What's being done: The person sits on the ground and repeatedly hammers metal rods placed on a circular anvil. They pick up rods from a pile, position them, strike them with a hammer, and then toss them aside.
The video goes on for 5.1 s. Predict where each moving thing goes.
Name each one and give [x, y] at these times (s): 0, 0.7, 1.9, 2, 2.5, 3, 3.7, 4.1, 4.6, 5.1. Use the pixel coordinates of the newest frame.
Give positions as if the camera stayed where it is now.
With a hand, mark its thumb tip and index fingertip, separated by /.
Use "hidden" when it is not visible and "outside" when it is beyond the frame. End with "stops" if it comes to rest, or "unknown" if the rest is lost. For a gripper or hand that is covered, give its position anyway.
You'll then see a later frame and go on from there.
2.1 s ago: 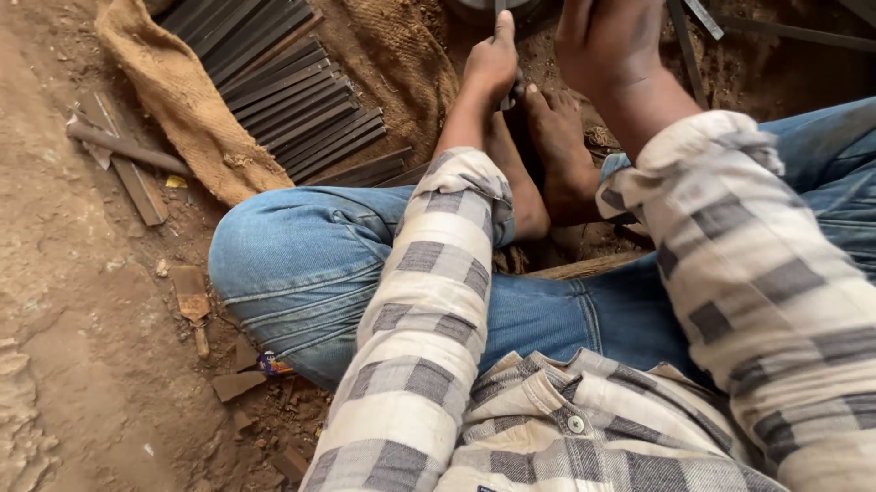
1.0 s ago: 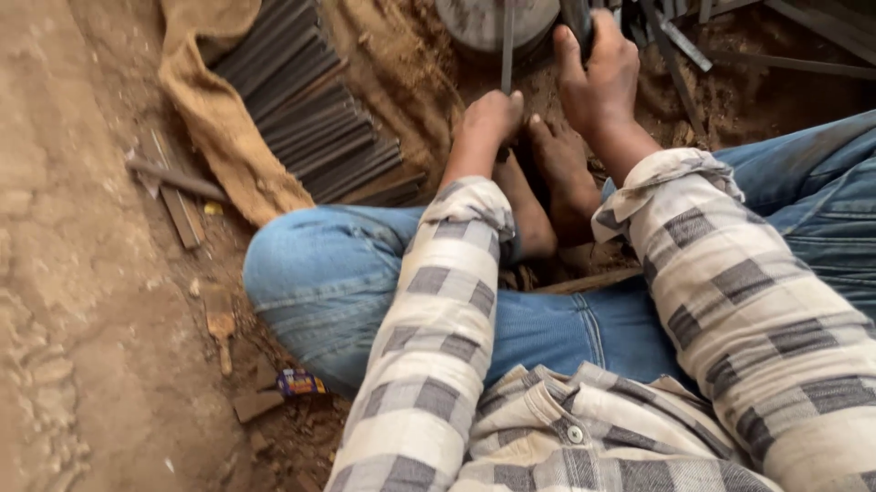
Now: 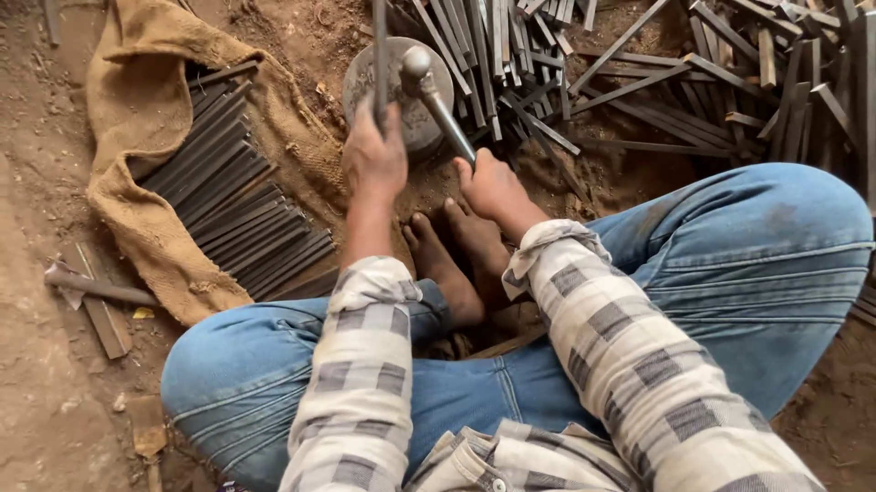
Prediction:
steel-handled hammer: [438, 109] [438, 128] [461, 130] [463, 130] [472, 111] [463, 104] [477, 116] [466, 120] [432, 39] [373, 137]
square metal rod: hidden hidden hidden hidden hidden hidden [310, 127] [327, 96] [346, 86] [353, 88]
left hand: [397, 108]/[388, 105] [239, 171]/[222, 167] [334, 217]/[334, 214] [331, 213]/[332, 209] [257, 121]/[254, 107] [302, 201]/[304, 200] [308, 139]/[296, 131] [335, 89]/[323, 75] [361, 91]/[352, 74] [367, 85]/[348, 62]
right hand: [457, 161]/[479, 167] [458, 171]/[478, 177] [476, 173]/[495, 182] [477, 174]/[494, 185] [477, 154]/[492, 168] [478, 141]/[492, 167] [486, 148]/[498, 170] [480, 164]/[490, 180] [468, 126]/[478, 119] [449, 213]/[429, 141]

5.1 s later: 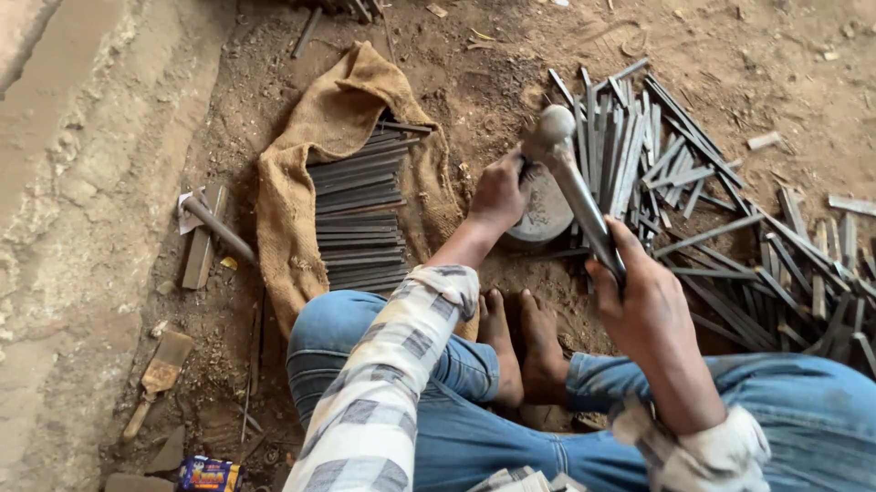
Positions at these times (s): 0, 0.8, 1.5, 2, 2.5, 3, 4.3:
steel-handled hammer: [576, 189] [637, 153] [595, 185] [631, 173] [558, 215] [537, 217] [554, 222]
square metal rod: [524, 164] [540, 150] [495, 153] [482, 207] [481, 213] [481, 209] [516, 192]
left hand: [536, 167]/[532, 148] [533, 165]/[534, 139] [504, 173]/[505, 170] [470, 215]/[444, 236] [472, 222]/[442, 243] [467, 210]/[447, 233] [503, 171]/[532, 194]
right hand: [597, 260]/[614, 207] [620, 249]/[657, 194] [586, 247]/[609, 210] [601, 240]/[645, 206] [548, 261]/[571, 232] [542, 263]/[561, 231] [551, 246]/[546, 257]

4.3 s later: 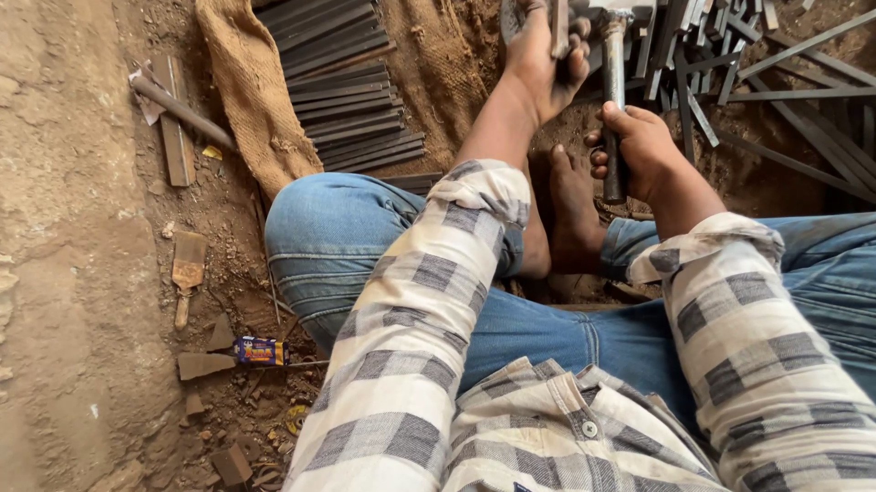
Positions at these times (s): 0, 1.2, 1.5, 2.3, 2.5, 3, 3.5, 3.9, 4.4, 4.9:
steel-handled hammer: [615, 66] [648, 26] [633, 29] [618, 57] [624, 73] [694, 6] [671, 34] [674, 7] [634, 29] [635, 40]
square metal rod: [560, 27] [564, 35] [557, 23] [564, 36] [567, 40] [555, 39] [551, 33] [568, 48] [559, 58] [566, 49]
left hand: outside/[583, 25] [538, 105]/[527, 82] [549, 84]/[530, 82] [566, 32]/[584, 56] [553, 8]/[576, 26] [540, 80]/[546, 113] [548, 67]/[538, 89] [555, 125]/[545, 128] [544, 141]/[535, 133] [566, 76]/[562, 89]
right hand: [610, 101]/[601, 118] [631, 97]/[664, 59] [630, 128]/[667, 99] [613, 140]/[655, 108] [618, 142]/[659, 113] [666, 60]/[677, 39] [640, 100]/[664, 96] [652, 72]/[658, 69] [621, 105]/[650, 96] [621, 115]/[643, 116]

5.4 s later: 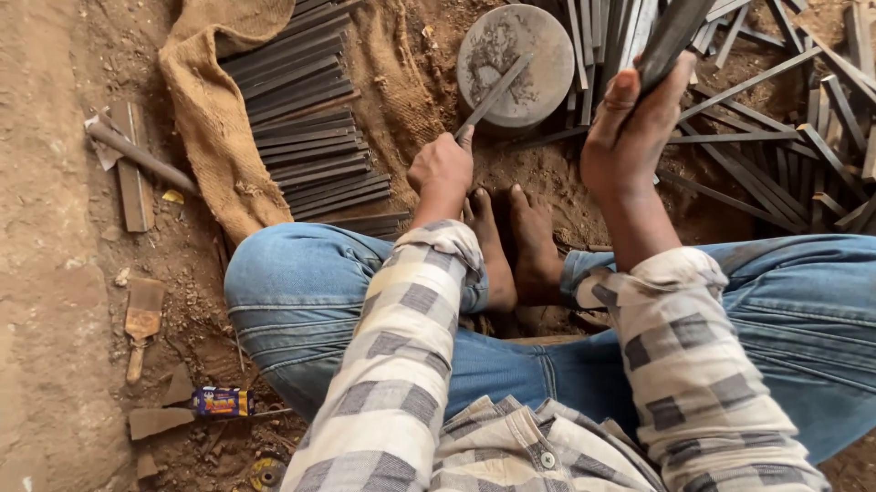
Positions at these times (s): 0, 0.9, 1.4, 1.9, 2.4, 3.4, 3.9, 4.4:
steel-handled hammer: [673, 34] [579, 80] [595, 57] [578, 66] [585, 86] [674, 56] [609, 58] [592, 105]
square metal rod: [491, 98] [538, 49] [505, 85] [507, 90] [519, 78] [513, 91] [512, 64] [568, 47]
left hand: [471, 125]/[453, 155] [527, 60]/[554, 72] [486, 132]/[474, 140] [486, 129]/[473, 148] [521, 97]/[535, 114] [506, 147]/[494, 152] [493, 126]/[486, 140] [583, 61]/[573, 23]
right hand: [624, 75]/[629, 76] [572, 151]/[598, 145] [581, 121]/[595, 127] [575, 113]/[592, 119] [581, 129]/[583, 149] [646, 90]/[653, 77] [591, 147]/[628, 131] [565, 160]/[573, 170]

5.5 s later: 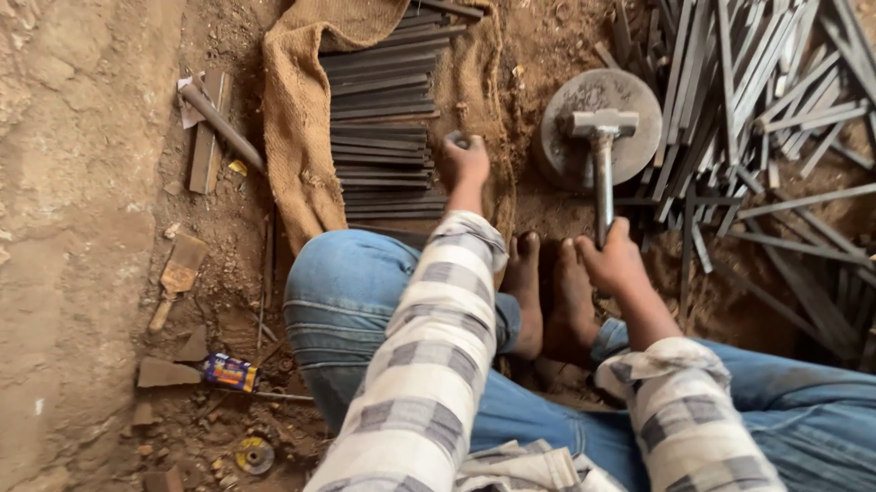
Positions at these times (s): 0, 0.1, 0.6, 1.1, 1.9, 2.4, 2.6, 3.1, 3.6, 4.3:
steel-handled hammer: [604, 175] [599, 176] [599, 168] [726, 130] [683, 169] [717, 163] [672, 166] [657, 180] [662, 176] [640, 158]
square metal rod: hidden hidden hidden [495, 62] [583, 136] [590, 141] [605, 130] [600, 155] [601, 148] [592, 127]
left hand: [473, 138]/[463, 137] [455, 127]/[437, 126] [424, 130]/[419, 100] [490, 64]/[489, 49] [553, 181]/[532, 186] [578, 167]/[590, 172] [594, 142]/[621, 137] [592, 137]/[604, 165] [598, 153]/[589, 163] [572, 170]/[555, 176]
right hand: [578, 238]/[609, 233] [574, 239]/[607, 231] [572, 232]/[603, 228] [669, 197]/[684, 197] [659, 226]/[692, 211] [673, 233]/[719, 209] [650, 236]/[685, 218] [634, 245]/[652, 237] [631, 220]/[640, 229] [631, 221]/[636, 226]

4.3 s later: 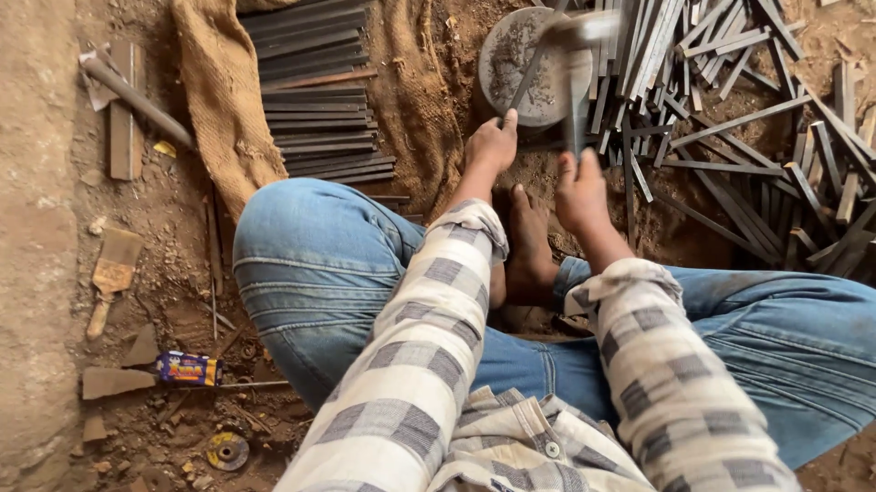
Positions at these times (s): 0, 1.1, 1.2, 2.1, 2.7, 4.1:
steel-handled hammer: [576, 85] [595, 92] [643, 70] [586, 110] [574, 128] [580, 129]
square metal rod: [531, 66] [523, 89] [527, 83] [537, 78] [565, 1] [572, 82]
left hand: [516, 110]/[501, 121] [516, 121]/[505, 136] [517, 126]/[507, 149] [531, 115]/[516, 116] [546, 58]/[527, 63] [554, 83]/[582, 90]
right hand: [573, 147]/[578, 155] [581, 132]/[572, 154] [621, 119]/[602, 124] [571, 165]/[583, 176] [555, 179]/[559, 194] [560, 164]/[560, 173]

